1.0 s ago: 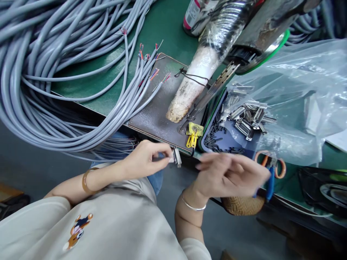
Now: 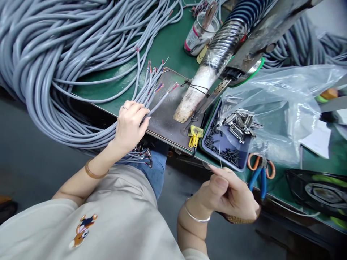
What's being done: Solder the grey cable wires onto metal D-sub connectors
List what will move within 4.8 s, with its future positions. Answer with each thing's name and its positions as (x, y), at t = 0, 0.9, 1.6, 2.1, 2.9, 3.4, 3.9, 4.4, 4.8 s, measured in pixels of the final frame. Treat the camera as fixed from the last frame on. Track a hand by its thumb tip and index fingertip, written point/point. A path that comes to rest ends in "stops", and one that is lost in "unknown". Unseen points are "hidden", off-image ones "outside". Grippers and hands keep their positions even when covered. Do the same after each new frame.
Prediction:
grey cable with stripped coloured wires: (136, 118) (169, 149) (171, 147) (166, 144) (169, 148) (168, 150) (172, 155) (178, 160) (161, 175)
thin solder wire: (220, 152) (204, 129) (204, 127) (202, 126) (201, 129) (200, 131) (200, 130) (210, 141) hidden
left hand: (146, 115)/(148, 115) (179, 157)/(173, 151) (180, 151)/(173, 155) (178, 144)/(168, 147) (172, 150)/(173, 152) (178, 151)/(170, 159) (183, 160)/(173, 162) (184, 161)/(186, 164) (165, 178)/(159, 178)
right hand: (200, 166)/(198, 158) (186, 147)/(182, 145) (182, 145)/(180, 146) (173, 149)/(171, 151) (178, 149)/(174, 151) (189, 148)/(185, 147) (187, 148)/(186, 154) (213, 158)/(217, 157) (240, 147)/(242, 145)

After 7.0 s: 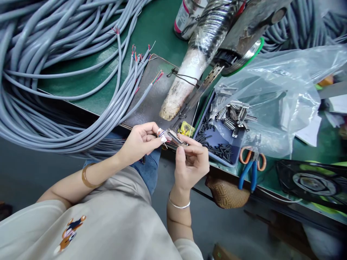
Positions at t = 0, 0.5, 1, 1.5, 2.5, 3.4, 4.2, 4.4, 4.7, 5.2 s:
grey cable with stripped coloured wires: (158, 134) (160, 130) (160, 128) (160, 127) (160, 126) (158, 139) (153, 147) (154, 149) (154, 149) (155, 153)
metal D-sub connector: (175, 138) (178, 134) (178, 132) (178, 132) (177, 131) (175, 139) (173, 142) (171, 141) (170, 141) (175, 147)
left hand: (172, 144)/(160, 139) (174, 135)/(161, 134) (177, 134)/(162, 132) (179, 134)/(163, 133) (175, 133)/(161, 131) (172, 141)/(161, 139) (165, 148)/(164, 146) (164, 150)/(166, 150) (165, 152)/(166, 150) (168, 156)/(166, 153)
right hand: (177, 146)/(180, 150) (173, 143)/(176, 147) (173, 140)/(176, 144) (173, 138)/(175, 142) (172, 136)/(174, 140) (178, 144)/(182, 148) (181, 150)/(185, 151) (173, 149)/(174, 151) (172, 147)/(174, 149) (176, 150)/(181, 155)

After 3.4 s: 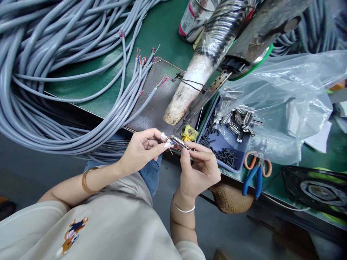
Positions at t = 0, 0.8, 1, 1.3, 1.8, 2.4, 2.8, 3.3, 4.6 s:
grey cable with stripped coloured wires: (162, 143) (156, 151) (157, 153) (157, 154) (158, 157) (162, 142) (164, 137) stops
metal D-sub connector: (179, 143) (176, 147) (174, 145) (173, 145) (179, 151) (176, 139) (179, 135) (181, 135) (177, 135)
thin solder wire: (198, 121) hidden hidden hidden hidden hidden hidden hidden (192, 125)
left hand: (176, 147)/(165, 143) (168, 152)/(168, 150) (168, 155)/(169, 155) (168, 157)/(170, 155) (171, 161)/(169, 158) (173, 144)/(164, 145) (174, 138)/(167, 139) stops
right hand: (181, 148)/(185, 153) (184, 155)/(189, 156) (176, 153)/(177, 155) (175, 151)/(177, 153) (179, 155)/(184, 160) (175, 148)/(177, 152) (176, 143)/(179, 147) stops

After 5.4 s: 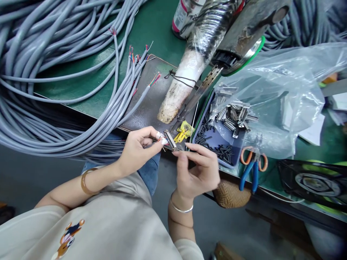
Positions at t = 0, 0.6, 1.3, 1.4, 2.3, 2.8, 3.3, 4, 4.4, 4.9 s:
grey cable with stripped coloured wires: (156, 141) (156, 137) (157, 142) (156, 144) (148, 143) (153, 147) (157, 137) (159, 133) (158, 135) (157, 135)
metal D-sub connector: (170, 140) (172, 132) (172, 136) (171, 139) (159, 141) (164, 143) (169, 134) (173, 132) (171, 131) (170, 130)
thin solder wire: hidden hidden (191, 122) (190, 123) (180, 130) (187, 130) (190, 124) (192, 115) (191, 119) hidden
left hand: (167, 143)/(161, 144) (167, 134)/(165, 138) (166, 142)/(164, 138) (167, 148)/(165, 142) (156, 150)/(156, 146) (167, 153)/(154, 147) (167, 141)/(158, 140) (167, 136)/(161, 136) (168, 137)/(160, 138) (165, 135)/(160, 137)
right hand: (179, 150)/(182, 153) (170, 138)/(173, 143) (171, 144)/(173, 148) (174, 144)/(176, 148) (164, 156)/(160, 146) (175, 155)/(180, 156) (171, 144)/(172, 147) (171, 139)/(173, 142) (171, 141)/(173, 146) (170, 137)/(171, 142)

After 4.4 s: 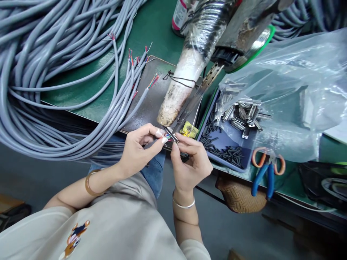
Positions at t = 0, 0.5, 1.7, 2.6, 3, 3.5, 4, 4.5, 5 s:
grey cable with stripped coloured wires: (158, 138) (157, 139) (154, 147) (158, 139) stops
metal D-sub connector: (171, 134) (171, 133) (171, 144) (172, 136) (173, 134) (172, 135) stops
left hand: (168, 141)/(161, 141) (166, 138)/(160, 140) (161, 157)/(159, 148) (163, 141)/(161, 144) (164, 138)/(163, 142) (163, 139)/(163, 142) (163, 139)/(163, 143) (167, 141)/(163, 143) (164, 138)/(164, 142)
right hand: (172, 144)/(174, 149) (171, 140)/(173, 145) (209, 160)/(230, 164) (172, 145)/(174, 151) (173, 142)/(175, 147) (172, 142)/(173, 148) (169, 144)/(171, 150) (172, 142)/(174, 146) (170, 141)/(171, 146)

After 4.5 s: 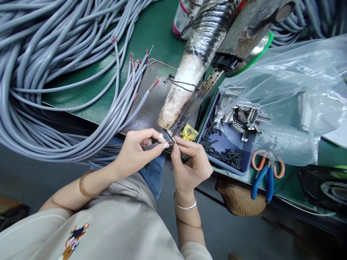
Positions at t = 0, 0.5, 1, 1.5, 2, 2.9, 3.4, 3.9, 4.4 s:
grey cable with stripped coloured wires: (157, 143) (158, 141) (157, 140) (156, 144) (157, 140) (157, 152) (156, 164) (155, 156) (156, 144)
metal D-sub connector: (170, 137) (170, 136) (171, 137) (170, 137) (171, 135) (176, 153) (166, 158) (168, 155) (167, 142)
thin solder wire: hidden hidden hidden hidden hidden (191, 129) (190, 136) (194, 143) (189, 131)
left hand: (167, 144)/(163, 145) (164, 141)/(164, 145) (165, 139)/(163, 143) (164, 142)/(164, 145) (164, 138)/(163, 141) (166, 154)/(162, 148) (161, 172)/(166, 175) (164, 164)/(157, 162) (164, 149)/(158, 149)
right hand: (172, 145)/(174, 149) (170, 144)/(171, 148) (168, 143)/(170, 147) (171, 146)/(172, 150) (168, 143)/(170, 147) (177, 161)/(180, 164) (169, 158)/(173, 163) (193, 164)/(193, 161) (169, 153)/(169, 156)

